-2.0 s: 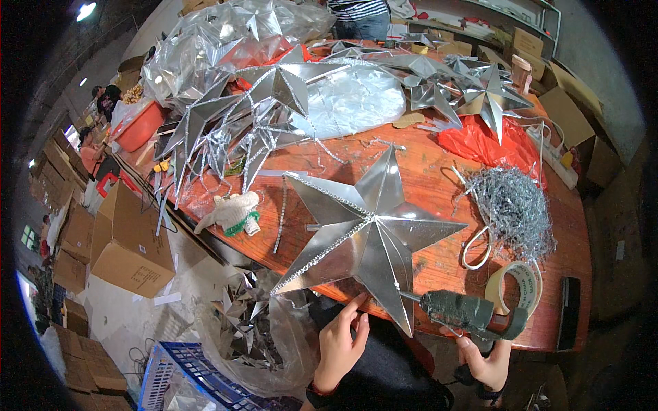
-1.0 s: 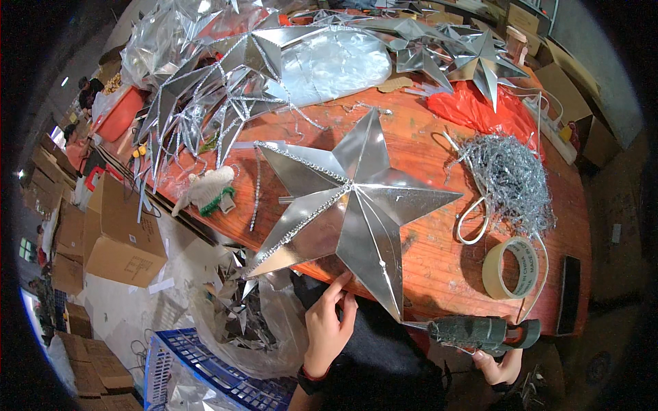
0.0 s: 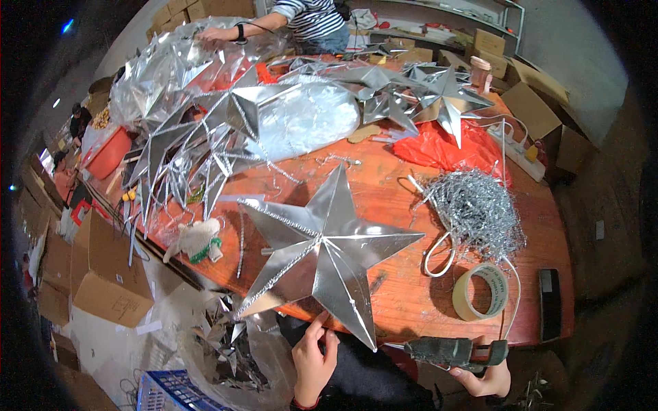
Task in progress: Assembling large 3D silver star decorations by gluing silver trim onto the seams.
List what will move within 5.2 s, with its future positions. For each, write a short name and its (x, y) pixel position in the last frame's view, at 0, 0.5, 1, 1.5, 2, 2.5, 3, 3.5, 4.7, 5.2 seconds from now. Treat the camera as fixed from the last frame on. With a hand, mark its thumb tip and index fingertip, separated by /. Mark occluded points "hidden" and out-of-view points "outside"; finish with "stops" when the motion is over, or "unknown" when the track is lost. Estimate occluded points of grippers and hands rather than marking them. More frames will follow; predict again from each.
dark green hot glue gun: (450, 352) (491, 283) (498, 285) stops
silver trim strand: hidden hidden hidden hidden (507, 187) (512, 182) (528, 180) (540, 198) hidden hidden
left hand: (332, 333)/(320, 313) (330, 334)/(319, 316) (328, 332)/(320, 314) (329, 331)/(320, 315) (332, 330)/(324, 314) (334, 329)/(327, 314) (333, 330)/(326, 315) (336, 328)/(329, 313) outside/(329, 408) (431, 409)/(421, 408)
right hand: (453, 376)/(463, 348) (511, 292)/(515, 283) (562, 236)/(566, 231) (489, 216)/(488, 194) (509, 192)/(510, 186) (520, 176)/(518, 175) (540, 155)/(536, 155) (555, 152)/(551, 149) outside outside/(445, 403)

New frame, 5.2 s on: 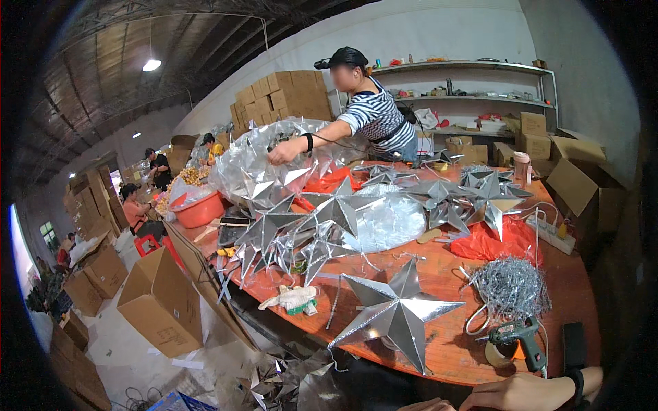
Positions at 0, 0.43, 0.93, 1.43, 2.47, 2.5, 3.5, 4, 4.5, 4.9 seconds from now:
silver trim strand: hidden hidden (414, 404) (398, 404) (402, 397) (402, 398) (402, 393) stops
left hand: outside outside (341, 402)/outside (290, 392)/(309, 404) (285, 385)/(299, 397) (286, 384)/(299, 397) (292, 382)/(304, 393) (300, 380)/(308, 394) stops
right hand: outside/(470, 408) outside/(477, 403) (488, 401)/(485, 392) (492, 394)/(492, 385) (494, 393)/(492, 382) (494, 392)/(492, 382) (492, 389)/(490, 379) (493, 387)/(492, 378) (490, 386)/(490, 376) (490, 382)/(486, 373)

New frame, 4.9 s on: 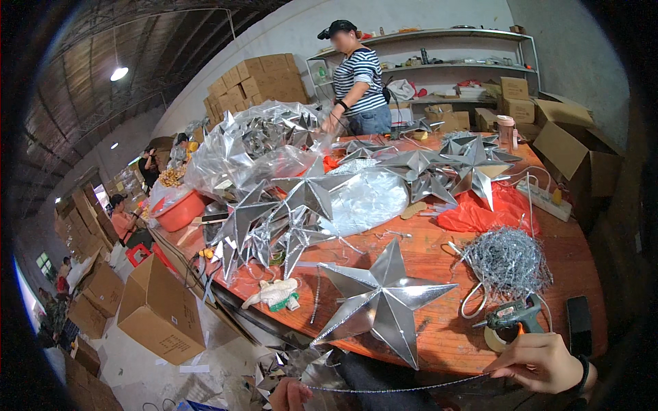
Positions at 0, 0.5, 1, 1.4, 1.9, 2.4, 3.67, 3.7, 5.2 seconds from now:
silver trim strand: (398, 390) (402, 393) (401, 389) (400, 390) (411, 394) hidden hidden hidden (419, 336)
left hand: (293, 383)/(304, 396) (303, 388)/(310, 402) (308, 387)/(315, 398) (308, 387)/(317, 399) (313, 392)/(322, 400) outside/(421, 403) outside/(435, 410) outside/(435, 410) outside
right hand: (494, 379)/(490, 369) (503, 379)/(490, 373) (502, 376)/(489, 371) (497, 381)/(486, 373) (501, 383)/(491, 375) outside outside/(453, 403) outside/(453, 404) (403, 292)/(407, 282)

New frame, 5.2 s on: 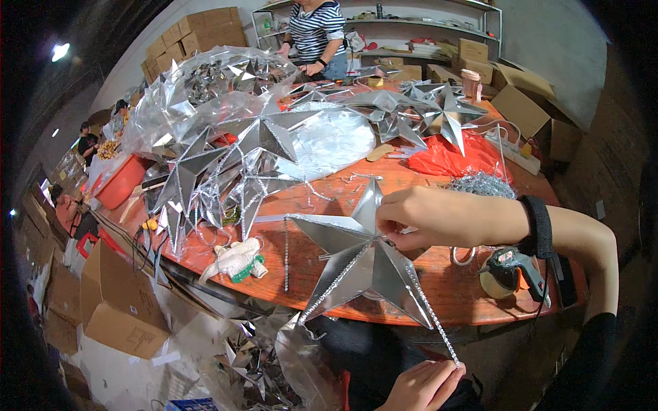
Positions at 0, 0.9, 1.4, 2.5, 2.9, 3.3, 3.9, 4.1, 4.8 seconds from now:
silver trim strand: (419, 293) (414, 295) (413, 295) (404, 295) (406, 295) (409, 295) (407, 290) (402, 301) (376, 215)
left hand: (462, 372)/(459, 372) (455, 367)/(454, 369) (454, 364)/(453, 368) (440, 364)/(440, 358) (441, 361)/(440, 359) (443, 358)/(442, 354) (422, 343)/(421, 340) (374, 355)/(374, 352) (339, 363)/(340, 359)

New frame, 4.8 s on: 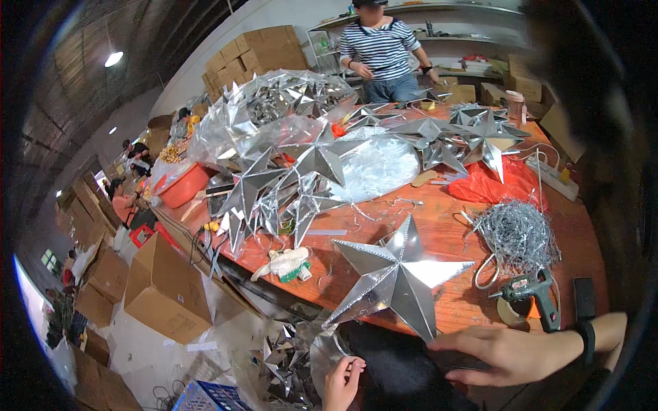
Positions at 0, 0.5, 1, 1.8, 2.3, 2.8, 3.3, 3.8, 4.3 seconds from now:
large silver 3D star: (399, 263) (399, 263) (398, 264) (405, 283) (406, 288) (407, 286) (400, 280) stops
dark green hot glue gun: (531, 290) (531, 290) (527, 289) (465, 292) (463, 292) (467, 289) (487, 326) (486, 332) (501, 363)
left hand: (356, 365)/(359, 362) (413, 363)/(415, 356) (414, 348)/(413, 336) (409, 371)/(413, 361) (414, 373)/(415, 363) (417, 369)/(418, 359) (412, 362)/(413, 357) (413, 369)/(411, 364) (413, 361)/(411, 357)
right hand: (455, 378)/(441, 347) (567, 306)/(569, 304) (542, 315)/(549, 290) (461, 333)/(476, 317) (460, 332)/(476, 315) (462, 331)/(478, 313) (485, 360)/(502, 346) (484, 368)/(499, 350) (502, 379)/(520, 356)

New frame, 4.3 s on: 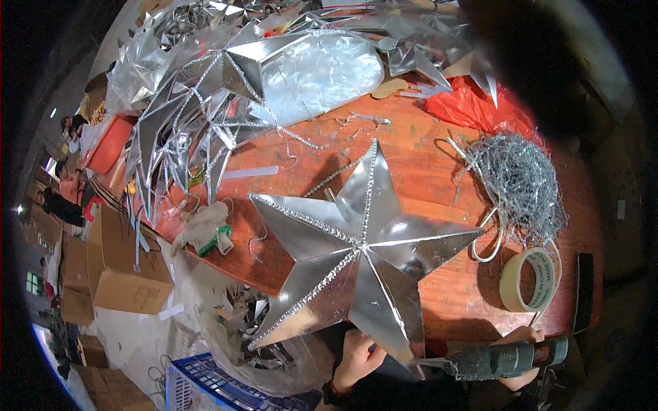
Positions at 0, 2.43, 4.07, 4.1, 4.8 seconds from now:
large silver 3D star: (362, 246) (381, 214) (332, 229) (330, 229) (343, 238)
dark green hot glue gun: (498, 361) (530, 273) stops
silver trim strand: hidden hidden (569, 181) (571, 174) (600, 107)
left hand: (386, 340)/(383, 338) (400, 328)/(400, 317) (369, 329)/(371, 318) (368, 330)/(370, 319) (376, 332)/(376, 328)

